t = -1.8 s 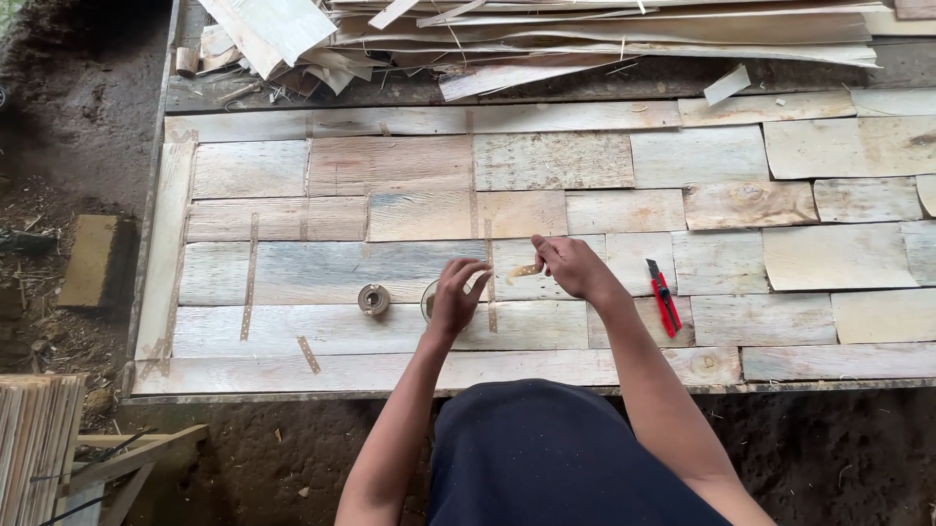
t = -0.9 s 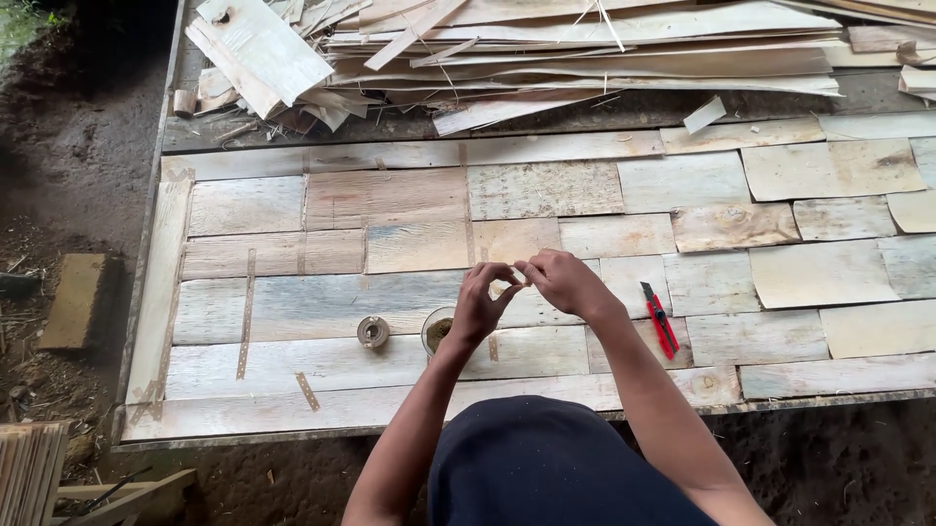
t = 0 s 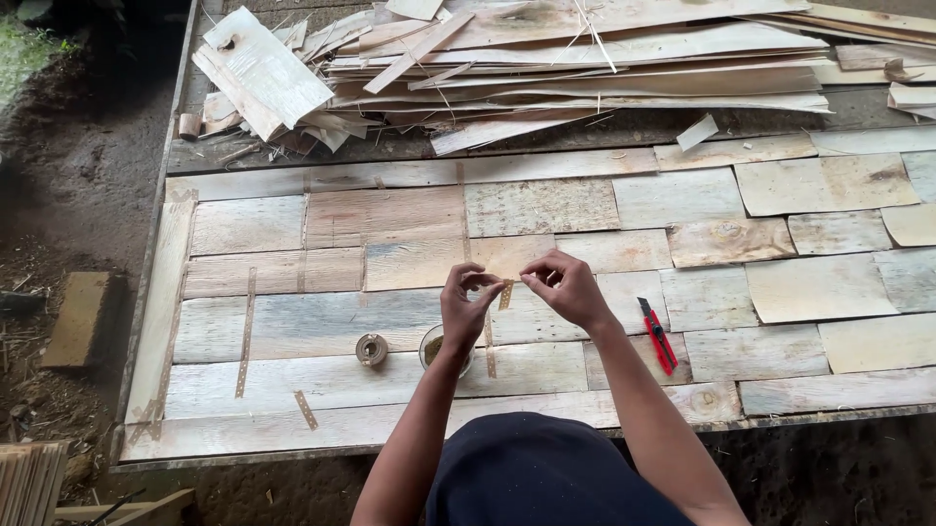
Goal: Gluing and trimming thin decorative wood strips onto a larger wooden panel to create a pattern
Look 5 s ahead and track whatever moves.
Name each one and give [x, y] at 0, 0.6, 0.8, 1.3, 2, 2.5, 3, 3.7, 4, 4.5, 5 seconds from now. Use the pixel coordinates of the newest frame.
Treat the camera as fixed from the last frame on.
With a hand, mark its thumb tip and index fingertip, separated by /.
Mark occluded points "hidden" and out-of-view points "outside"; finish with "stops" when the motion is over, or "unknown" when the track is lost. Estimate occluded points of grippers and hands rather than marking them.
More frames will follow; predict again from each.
perforated brown tape strip: [507, 291] [517, 275] [520, 273] [517, 272] [523, 269] [525, 273] [535, 267] [561, 264] [565, 263] [564, 257] [560, 252]
left hand: [508, 286]/[485, 271] [510, 277]/[489, 262] [511, 294]/[497, 275] [517, 302]/[507, 278] [516, 300]/[508, 276] [522, 315]/[512, 280] [529, 314]/[515, 279] [559, 316]/[541, 289] [562, 304]/[550, 293] [569, 291]/[558, 292] [566, 287]/[557, 290]
right hand: [524, 280]/[522, 275] [522, 271]/[521, 268] [527, 261]/[527, 261] [526, 258]/[526, 258] [532, 255]/[532, 256] [539, 244]/[539, 244] [550, 235]/[550, 235] [574, 219]/[573, 219] [573, 219]/[573, 219] [562, 220]/[562, 221] [557, 221]/[556, 222]

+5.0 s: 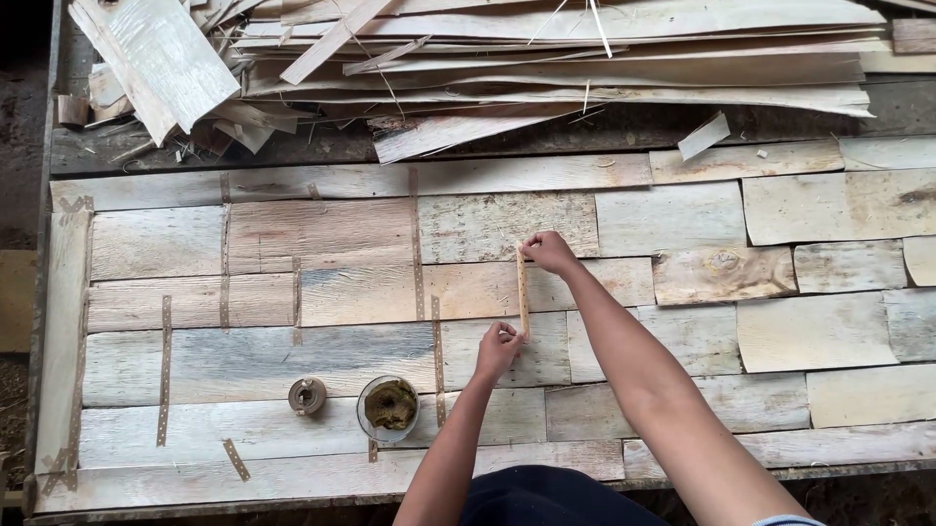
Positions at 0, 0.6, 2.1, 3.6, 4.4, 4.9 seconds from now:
left hand: [525, 336]/[515, 335] [523, 333]/[514, 331] [521, 335]/[514, 333] [515, 335]/[515, 336] [513, 334]/[515, 336] [491, 331]/[494, 330]
right hand: [522, 252]/[521, 251] [522, 250]/[521, 247] [520, 249]/[521, 246] [525, 342]/[527, 341] stops

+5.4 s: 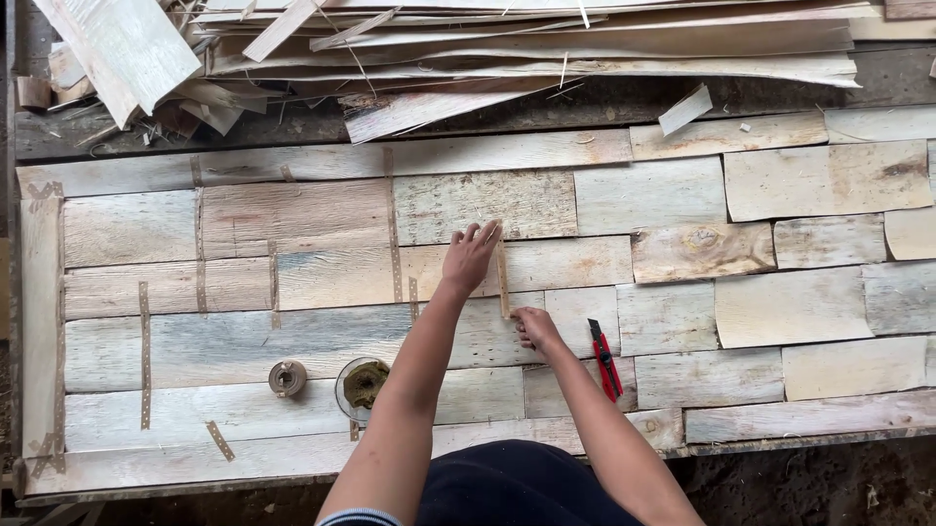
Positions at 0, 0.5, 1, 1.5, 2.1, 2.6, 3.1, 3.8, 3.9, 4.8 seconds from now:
left hand: [482, 253]/[499, 232] [483, 256]/[500, 234] [480, 265]/[500, 244] [481, 268]/[501, 251] [481, 279]/[501, 263] [481, 285]/[501, 273] [480, 295]/[502, 289] [482, 319]/[507, 311] [483, 325]/[507, 316] [487, 346]/[506, 323]
right hand: [515, 311]/[509, 314] [516, 310]/[510, 313] [512, 314]/[508, 313] [512, 313]/[510, 314] [513, 314]/[509, 312] [512, 315]/[508, 313] [511, 316]/[509, 315] [515, 320]/[512, 318] [515, 322]/[512, 318] [518, 330]/[500, 307]

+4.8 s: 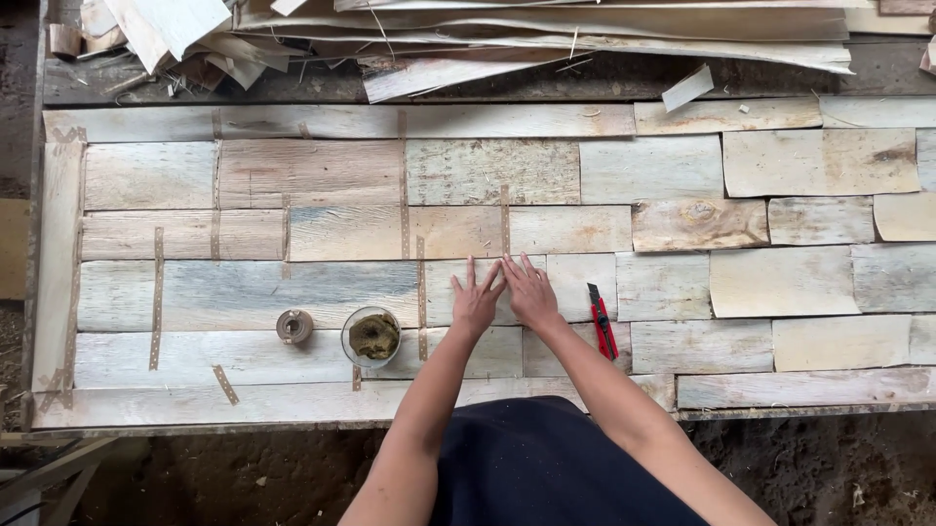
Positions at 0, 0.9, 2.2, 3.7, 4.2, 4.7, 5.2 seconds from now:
red utility knife: [603, 323] [603, 323] hidden [597, 314] [597, 311] [433, 331] [400, 344]
left hand: [486, 302]/[506, 281] [486, 297]/[508, 277] [489, 298]/[509, 275] [455, 381]/[448, 396] [349, 379]/[363, 383] [298, 359]/[282, 332] [300, 347]/[289, 310]
right hand: [518, 285]/[501, 263] [524, 271]/[504, 241] [511, 216]/[496, 191] [611, 319]/[604, 315] [591, 335]/[608, 326] [421, 349]/[424, 354] [391, 356]/[392, 363]

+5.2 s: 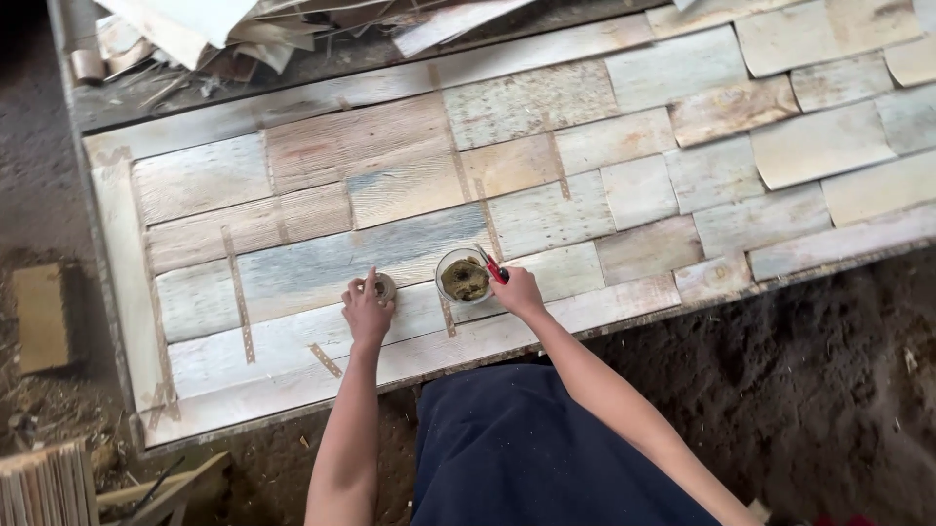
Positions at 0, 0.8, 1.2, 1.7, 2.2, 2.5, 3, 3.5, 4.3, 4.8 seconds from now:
brown tape roll: [380, 288] [470, 284] [465, 292] [448, 291] [443, 291] [434, 285] [452, 273] [459, 261] [453, 271] [447, 280]
glass bowl with sponge: [465, 278] [566, 230] [527, 277] [492, 267] [467, 258] stops
red utility knife: [494, 269] [600, 231] [553, 262] [518, 256] [513, 233] [509, 230] stops
left hand: [390, 304]/[372, 270] [490, 290]/[476, 261] [484, 291]/[468, 269] [466, 290]/[447, 270] [449, 284]/[444, 266] [430, 290]/[424, 263] [442, 271]/[448, 256] [436, 264]/[442, 246] [464, 280]/[450, 254] [459, 300]/[455, 261]
right hand: [488, 283]/[490, 291] [582, 246]/[580, 255] [546, 277]/[550, 283] [510, 270]/[515, 275] [516, 256]/[519, 239] [507, 240]/[509, 224] [453, 296]/[448, 253] [453, 265]/[459, 241] [462, 262]/[452, 250] [456, 271]/[459, 262]

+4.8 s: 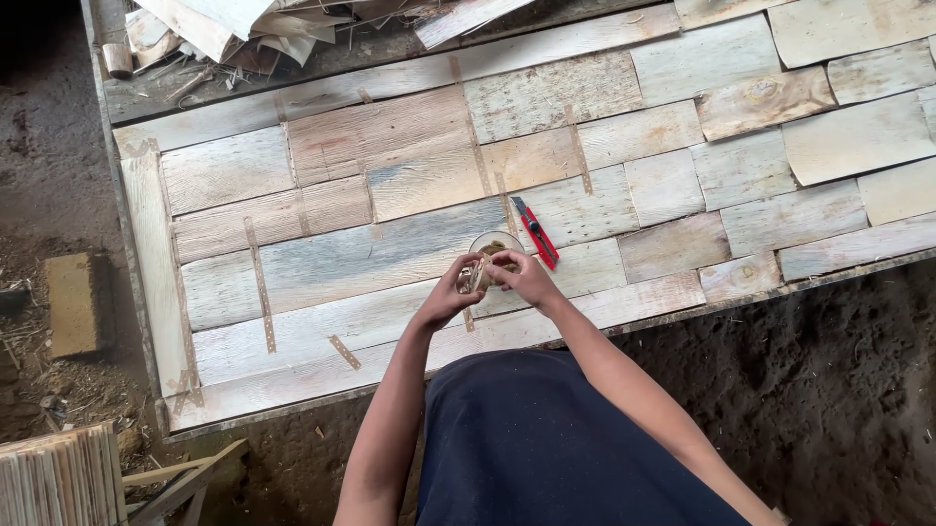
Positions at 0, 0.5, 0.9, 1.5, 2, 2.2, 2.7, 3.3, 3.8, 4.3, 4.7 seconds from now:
brown tape roll: [474, 276] [483, 283] [479, 286] [480, 291] [478, 294] [478, 294] [476, 293] [476, 291] [431, 273] [411, 284] [411, 284]
perforated brown tape strip: hidden [508, 248] [495, 259] [499, 256] [495, 263] [495, 262] [496, 259] [498, 257] [515, 253] [485, 265] [480, 260]
left hand: [487, 297]/[484, 257] [494, 285]/[492, 261] [490, 283]/[491, 266] [488, 286]/[494, 267] [490, 278]/[496, 266] [486, 281]/[492, 267] [483, 278]/[492, 271] [482, 276]/[499, 266] [443, 275]/[434, 260] [436, 250]/[459, 270] [471, 244]/[464, 232]
right hand: [485, 268]/[488, 259] [494, 262]/[500, 256] [494, 260]/[497, 255] [492, 265]/[496, 259] [484, 277]/[484, 265] [486, 273]/[486, 262] [485, 277]/[485, 261] [485, 272]/[488, 257] [503, 266]/[507, 258] [486, 276]/[486, 265] [495, 281]/[490, 271]

